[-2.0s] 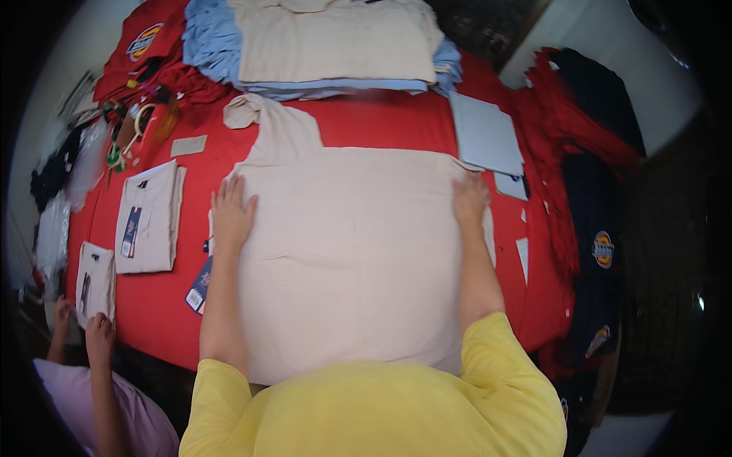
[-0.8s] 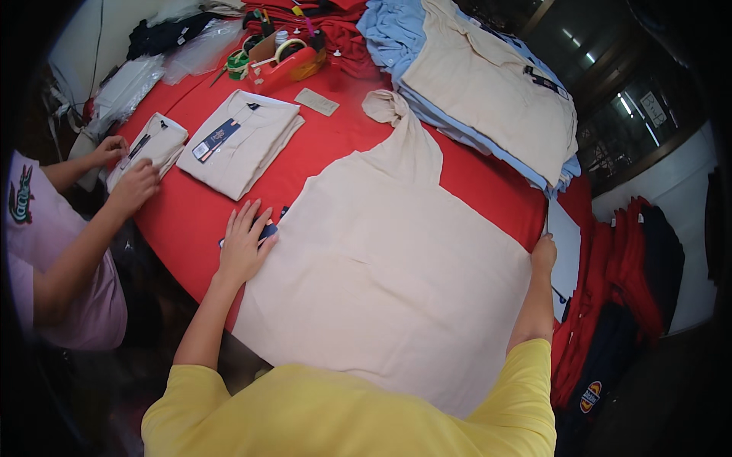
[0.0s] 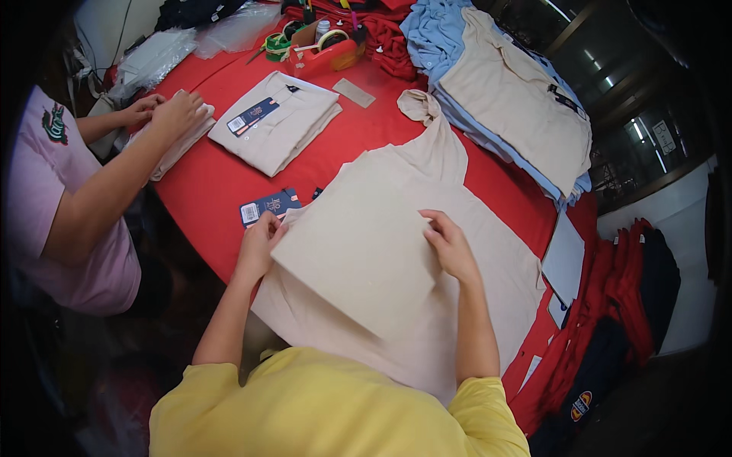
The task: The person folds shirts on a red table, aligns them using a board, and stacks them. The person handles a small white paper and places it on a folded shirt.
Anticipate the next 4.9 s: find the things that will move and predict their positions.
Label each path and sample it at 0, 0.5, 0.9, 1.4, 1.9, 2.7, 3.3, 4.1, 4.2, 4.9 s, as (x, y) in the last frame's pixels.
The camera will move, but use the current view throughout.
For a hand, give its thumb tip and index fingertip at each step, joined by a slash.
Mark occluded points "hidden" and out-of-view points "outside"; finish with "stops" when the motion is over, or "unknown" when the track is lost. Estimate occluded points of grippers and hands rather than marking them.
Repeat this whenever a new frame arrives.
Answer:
cream long-sleeved shirt: (417, 291) (417, 291) (417, 291) (412, 292) (395, 295) (405, 311) (403, 312) (412, 317) (412, 313) (399, 298)
thin cardboard folding board: (360, 251) (361, 241) (361, 241) (371, 240) (371, 240) hidden hidden hidden hidden hidden
left hand: (289, 233)/(281, 229) (296, 230)/(290, 212) (373, 232)/(368, 200) (375, 233)/(368, 200) (339, 217)/(345, 187) (348, 221)/(349, 216) (345, 217)/(348, 214) (341, 215)/(344, 213) (344, 217)/(346, 213) (341, 225)/(345, 215)
right hand: (434, 234)/(428, 216) (415, 220)/(408, 206) (416, 218)/(408, 205) (449, 175)/(456, 171) (351, 232)/(363, 206) (535, 333)/(540, 330) (528, 323)/(527, 329) (529, 353)/(534, 355) (527, 359)/(533, 359) (426, 296)/(443, 271)

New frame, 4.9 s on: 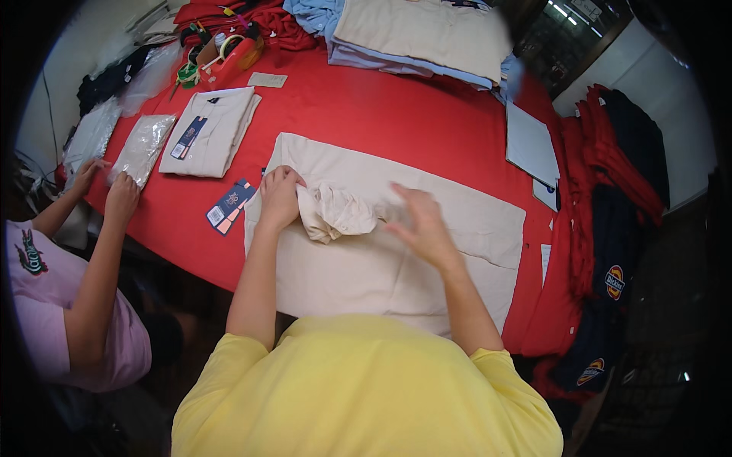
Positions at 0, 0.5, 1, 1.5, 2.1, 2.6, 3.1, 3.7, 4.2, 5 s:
cream long-sleeved shirt: (383, 238) (388, 248) (392, 248) (390, 251) (387, 228) (406, 218) (407, 214) (395, 211) (365, 205) (393, 205)
left hand: (299, 192)/(299, 182) (297, 208)/(295, 191) (305, 210)/(298, 183) (304, 208)/(298, 178) (286, 156)/(296, 179) (299, 181)/(292, 171) (289, 170)/(280, 166) (295, 177)/(284, 171) (292, 184)/(292, 171) (279, 180)/(284, 184)
right hand: (399, 219)/(405, 190) (405, 244)/(394, 238) (429, 232)/(430, 221) (426, 229)/(440, 212) (349, 196)/(347, 191) (467, 305)/(471, 298) (536, 213)/(535, 218) (489, 217)/(505, 206) (377, 96)/(367, 87) (435, 251)/(423, 242)

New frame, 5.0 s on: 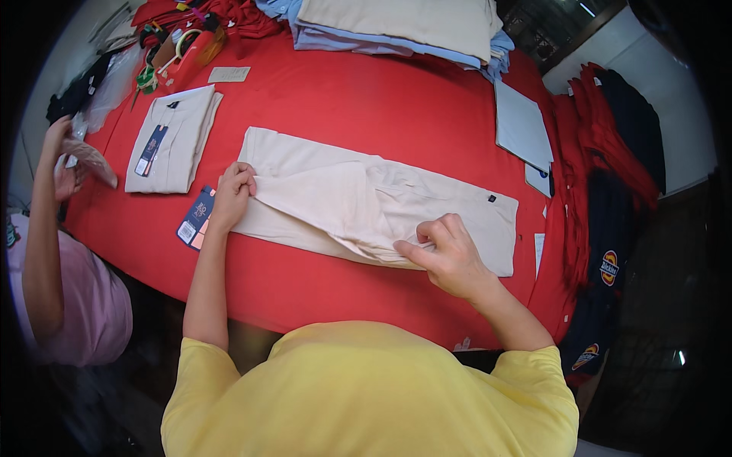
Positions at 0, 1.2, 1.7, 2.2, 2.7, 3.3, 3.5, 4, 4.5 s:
cream long-sleeved shirt: (372, 206) (371, 207) (381, 211) (377, 212) (357, 204) (349, 203) (356, 203) (358, 203) (360, 208)
left hand: (247, 187)/(253, 191) (331, 168)/(324, 153) (368, 203)/(370, 173) (439, 246)/(444, 212) (413, 209)/(410, 184) (393, 211)/(403, 198) (442, 210)/(456, 208) (456, 201)/(458, 200) (463, 211)/(466, 211)
right hand: (420, 258)/(406, 250) (423, 234)/(432, 210) (476, 237)/(489, 225) (502, 241)/(516, 246) (423, 235)/(436, 211) (457, 237)/(458, 228) (452, 235)/(456, 230) (454, 224)/(452, 214) (458, 237)/(451, 225)

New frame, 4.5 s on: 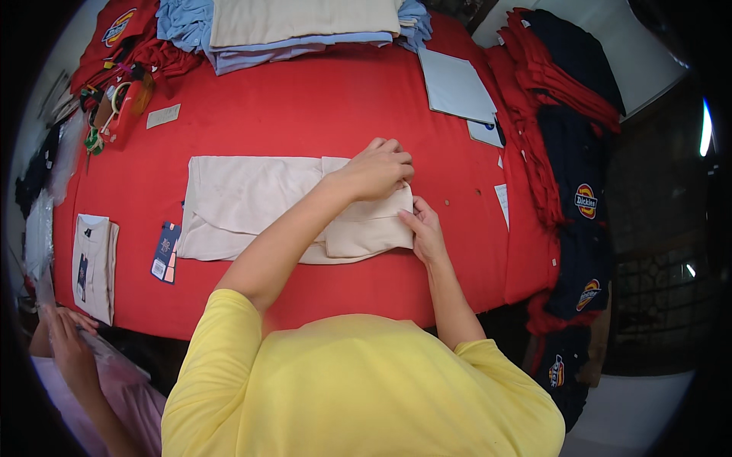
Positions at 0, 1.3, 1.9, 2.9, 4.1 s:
cream long-sleeved shirt: (297, 207) (292, 216) (316, 200) (302, 210) (304, 214)
left hand: (399, 181)/(403, 180) (319, 239)/(313, 218) (264, 179)/(296, 183) (302, 172)/(298, 165) (350, 166)/(334, 149)
right hand: (403, 207)/(395, 198) (401, 226)/(411, 226) (316, 206)/(295, 184) (371, 191)/(365, 185) (337, 226)/(341, 226)

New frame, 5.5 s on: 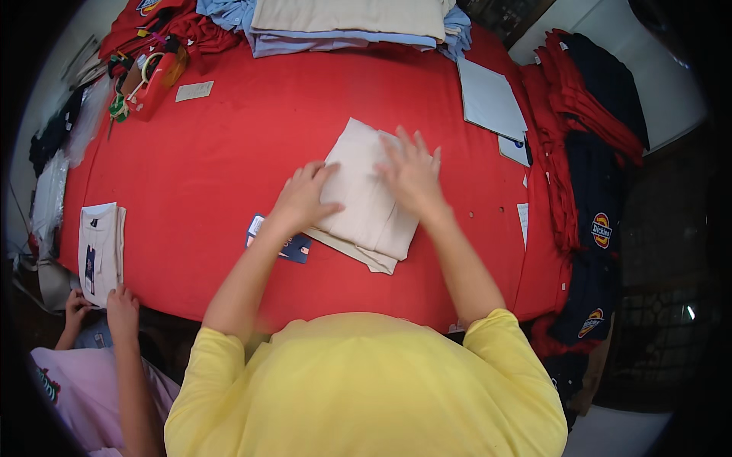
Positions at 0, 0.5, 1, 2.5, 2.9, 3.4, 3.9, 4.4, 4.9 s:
cream long-sleeved shirt: (364, 197) (373, 185) (378, 179) (375, 197) (332, 253) (310, 219) (204, 163) (196, 169) (196, 169)
thin cardboard folding board: hidden hidden hidden hidden (336, 145) (311, 147) hidden hidden hidden
cream long-sleeved buttoned shirt: (350, 15) (350, 15) (350, 15) (350, 15) (350, 15) (350, 15) (350, 15) outside outside
left hand: (336, 198)/(332, 157) (341, 248)/(338, 222) (337, 233)/(326, 224) (305, 204)/(308, 202) (262, 131)/(262, 140) (270, 145)/(266, 140) (180, 121)/(180, 115) (183, 105)/(181, 102) (231, 101)/(227, 104)
right hand: (382, 166)/(386, 137) (356, 188)/(362, 154) (434, 224)/(432, 216) (438, 213)/(429, 196) (419, 152)/(410, 150) (367, 150)/(362, 147) (253, 114)/(249, 107) (410, 17)/(409, 14) (452, 60)/(448, 53)

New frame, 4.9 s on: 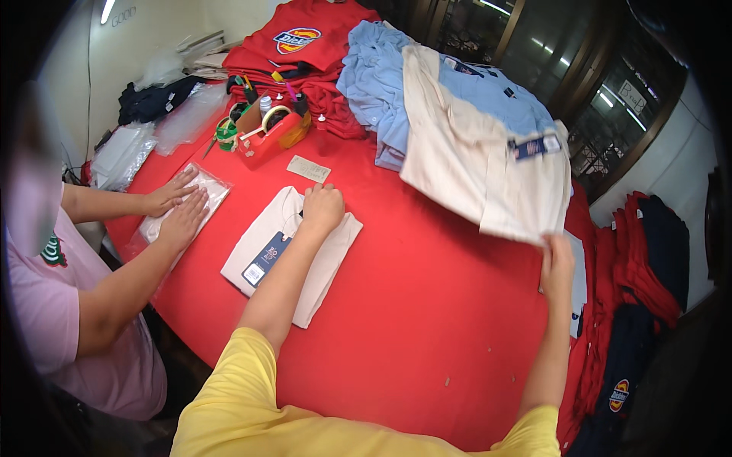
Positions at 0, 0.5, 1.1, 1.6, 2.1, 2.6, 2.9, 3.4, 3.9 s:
cream long-sleeved buttoned shirt: (486, 160) (443, 335) (442, 347) stops
small white paper slip: (308, 169) (311, 174) (329, 144) (334, 144) (344, 146) (303, 117) (288, 115) (321, 138) (409, 205)
left hand: (337, 200)/(332, 199) (300, 175)/(304, 163) (316, 144)/(314, 144) (318, 144)/(316, 145) (329, 147)/(328, 147) (288, 121)/(292, 116) (275, 120)/(276, 115) (303, 136)/(304, 135) (389, 197)/(389, 191)
right hand: (548, 244)/(546, 237) (416, 429)/(414, 428) (421, 404)/(417, 405) (422, 403)/(419, 402) (422, 403)/(419, 401) (423, 402)/(420, 401) (423, 402)/(420, 400) (423, 401)/(420, 399) (415, 422)/(414, 418)

